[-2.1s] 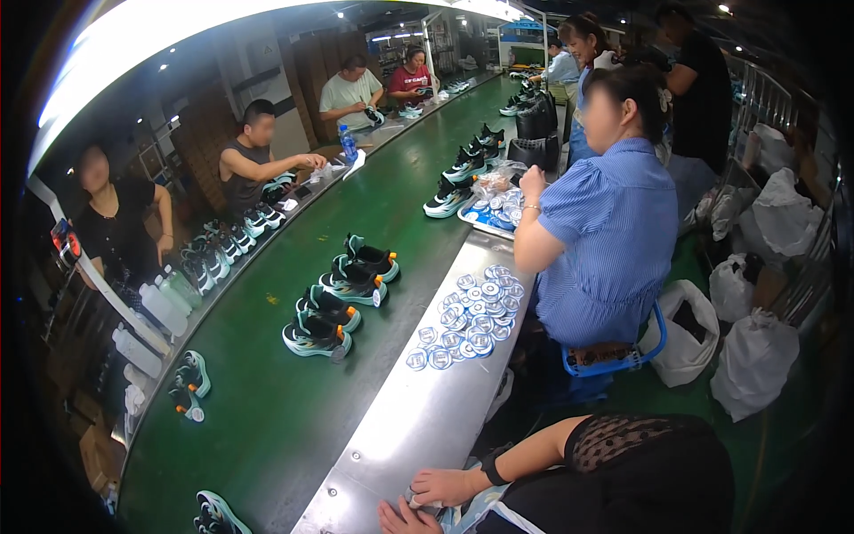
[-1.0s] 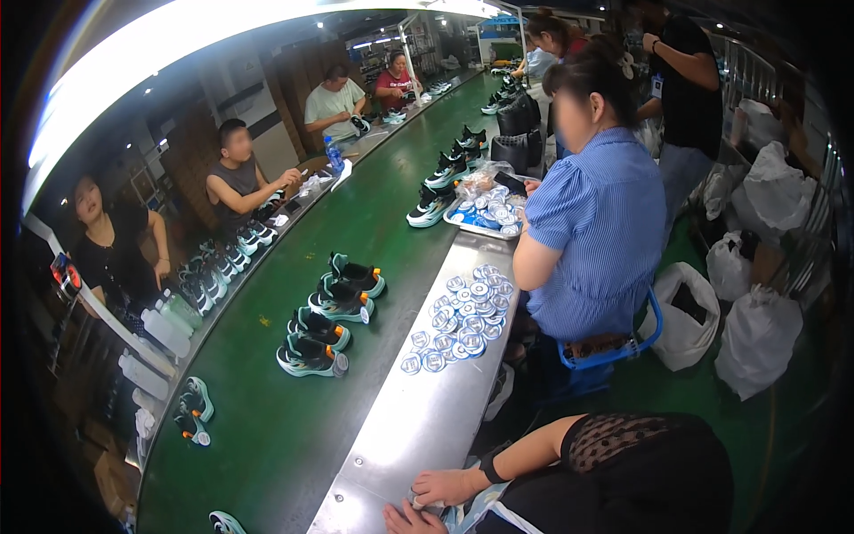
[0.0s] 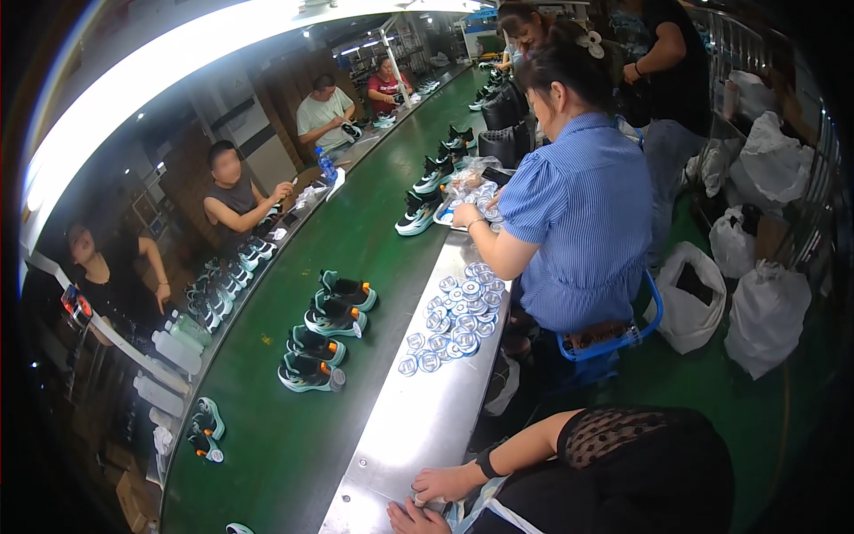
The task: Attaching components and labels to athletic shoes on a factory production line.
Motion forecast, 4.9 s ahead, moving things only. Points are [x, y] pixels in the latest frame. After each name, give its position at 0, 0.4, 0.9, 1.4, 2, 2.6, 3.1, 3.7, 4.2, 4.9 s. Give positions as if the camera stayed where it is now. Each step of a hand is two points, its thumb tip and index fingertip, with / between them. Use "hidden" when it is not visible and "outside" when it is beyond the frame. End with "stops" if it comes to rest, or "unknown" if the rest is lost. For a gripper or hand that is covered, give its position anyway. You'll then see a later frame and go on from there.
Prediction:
right hand: [437, 501]/[424, 503] [438, 500]/[425, 502] [442, 498]/[427, 501] [439, 499]/[425, 501] [441, 500]/[427, 501] [441, 498]/[427, 500] [442, 496]/[429, 497] [446, 496]/[433, 496] [440, 497]/[431, 494] [444, 469]/[430, 470]

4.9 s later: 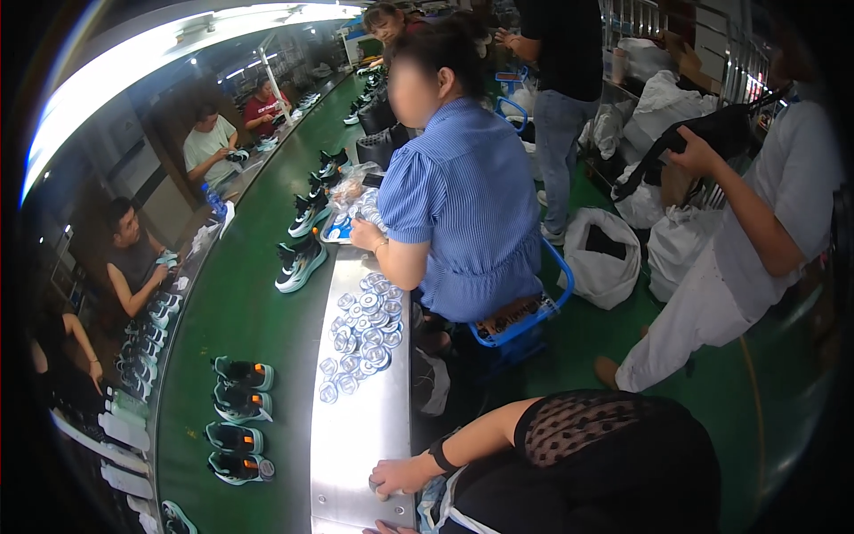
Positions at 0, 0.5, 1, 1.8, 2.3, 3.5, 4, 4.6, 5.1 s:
pair of black and mint sneakers: [237, 454] [237, 454] [237, 454] [237, 454] [237, 454] [224, 446] [322, 520] [348, 524] [349, 517]
left hand: [399, 527]/[377, 527] [400, 526]/[376, 526] [401, 526]/[377, 526] [401, 524]/[377, 523] [416, 521]/[391, 515] [414, 515]/[392, 513] outside [428, 520]/[426, 513] [431, 524]/[431, 517]
right hand: [401, 492]/[389, 498] [399, 488]/[388, 491] [394, 490]/[387, 491] [397, 487]/[388, 489] [364, 460]/[351, 464] [298, 454]/[281, 446] outside [395, 516]/outside [407, 516]/[378, 528]

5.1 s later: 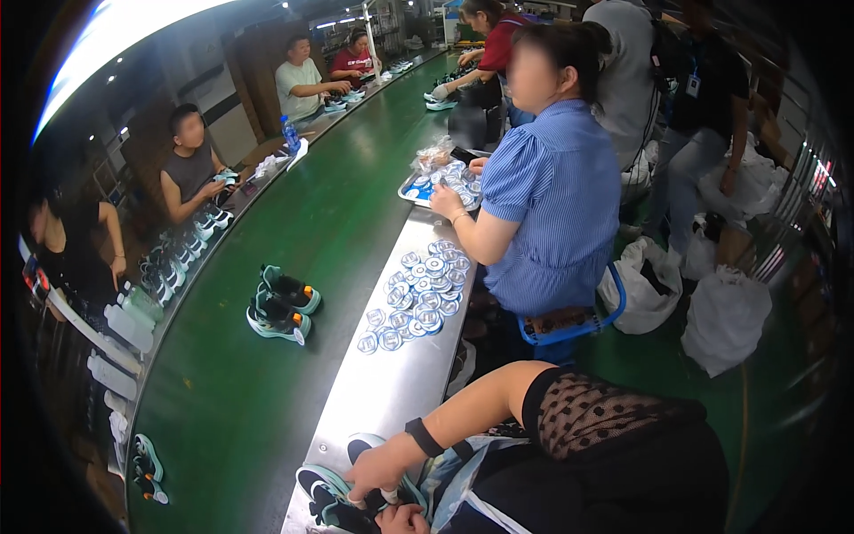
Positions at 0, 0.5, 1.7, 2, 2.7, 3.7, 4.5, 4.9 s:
pair of black and mint sneakers: [355, 489] [341, 495] [365, 451] [331, 424] [260, 361] [322, 224] [327, 239] [327, 239]
pair of black and mint sneakers: [283, 306] [283, 306] [283, 306] [283, 306] [283, 306] [298, 204] [299, 212] [299, 212]
left hand: [417, 515]/[420, 508] [406, 497]/[390, 478] [395, 486]/[367, 482] [378, 493]/[367, 484] [386, 486]/[371, 475] [386, 484]/[365, 474] stops
right hand: [398, 500]/[365, 505] [405, 474]/[352, 467] [427, 460]/[406, 462] [392, 442]/[368, 426] [299, 361]/[295, 365] [345, 254]/[330, 245] [419, 233]/[424, 227] [359, 267]/[352, 258]

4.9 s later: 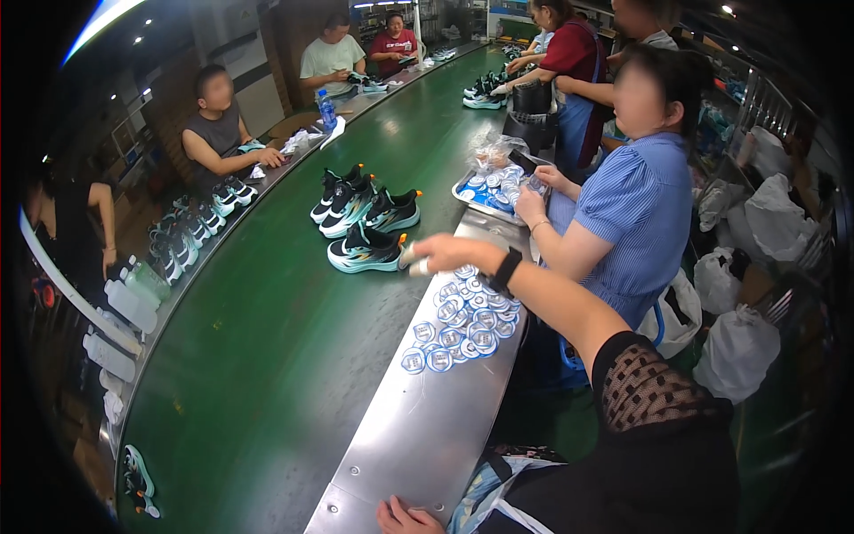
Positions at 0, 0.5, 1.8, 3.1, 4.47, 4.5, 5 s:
pair of black and mint sneakers: [374, 234] [374, 234] [374, 234] [374, 234] [374, 234] [374, 234] [341, 321]
right hand: [412, 276]/[403, 263] [434, 456]/[421, 448] [429, 463]/[423, 458] [431, 463]/[423, 458] [411, 391]/[400, 383] [404, 377]/[392, 366] [378, 324]/[362, 316]

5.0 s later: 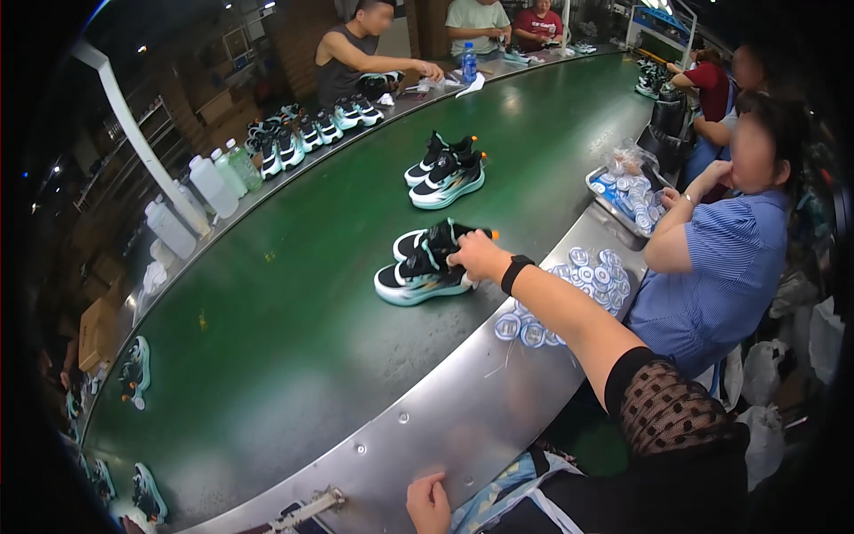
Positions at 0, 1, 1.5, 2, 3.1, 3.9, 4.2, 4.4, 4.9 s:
pair of black and mint sneakers: [430, 264] [522, 193] [599, 130] stops
pair of black and mint sneakers: [444, 172] [444, 172] [444, 172] [429, 182] [432, 196] [536, 154] stops
left hand: [436, 483]/[442, 475] [433, 469]/[437, 465] [435, 471]/[440, 466] [449, 472]/[450, 466] [457, 517]/[454, 513] [437, 471]/[440, 467] [437, 466]/[433, 462] [430, 468]/[432, 463] [429, 458]/[429, 455]
right hand: [465, 279]/[451, 266] [528, 197]/[530, 190] [490, 213]/[488, 208] [438, 183]/[440, 147] [457, 187]/[456, 181] [454, 195]/[439, 199] [760, 335]/[713, 406] [786, 421]/[747, 481] unknown

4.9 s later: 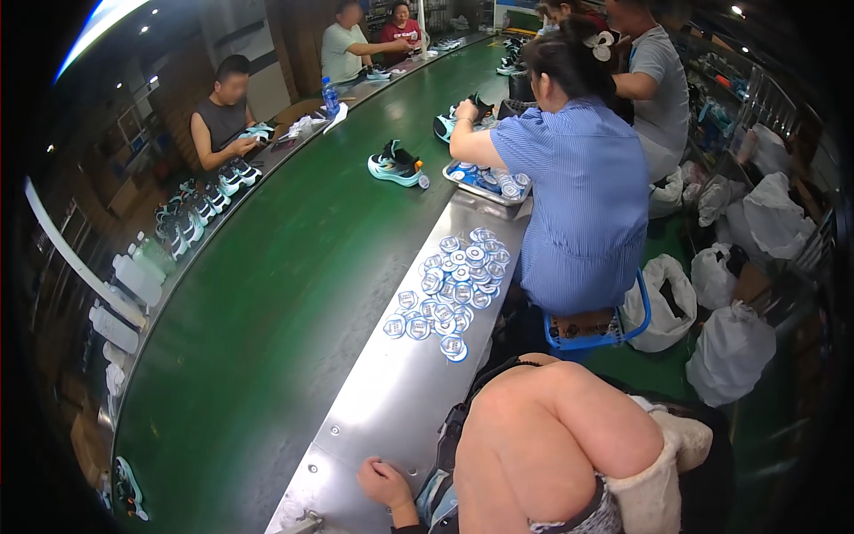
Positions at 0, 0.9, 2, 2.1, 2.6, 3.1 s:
left hand: [376, 464]/[376, 461] [373, 464]/[373, 460] [368, 497]/[345, 489] stops
right hand: [713, 436]/[674, 512] [753, 427]/[736, 487] [420, 382]/[407, 372] [420, 381]/[407, 371] unknown

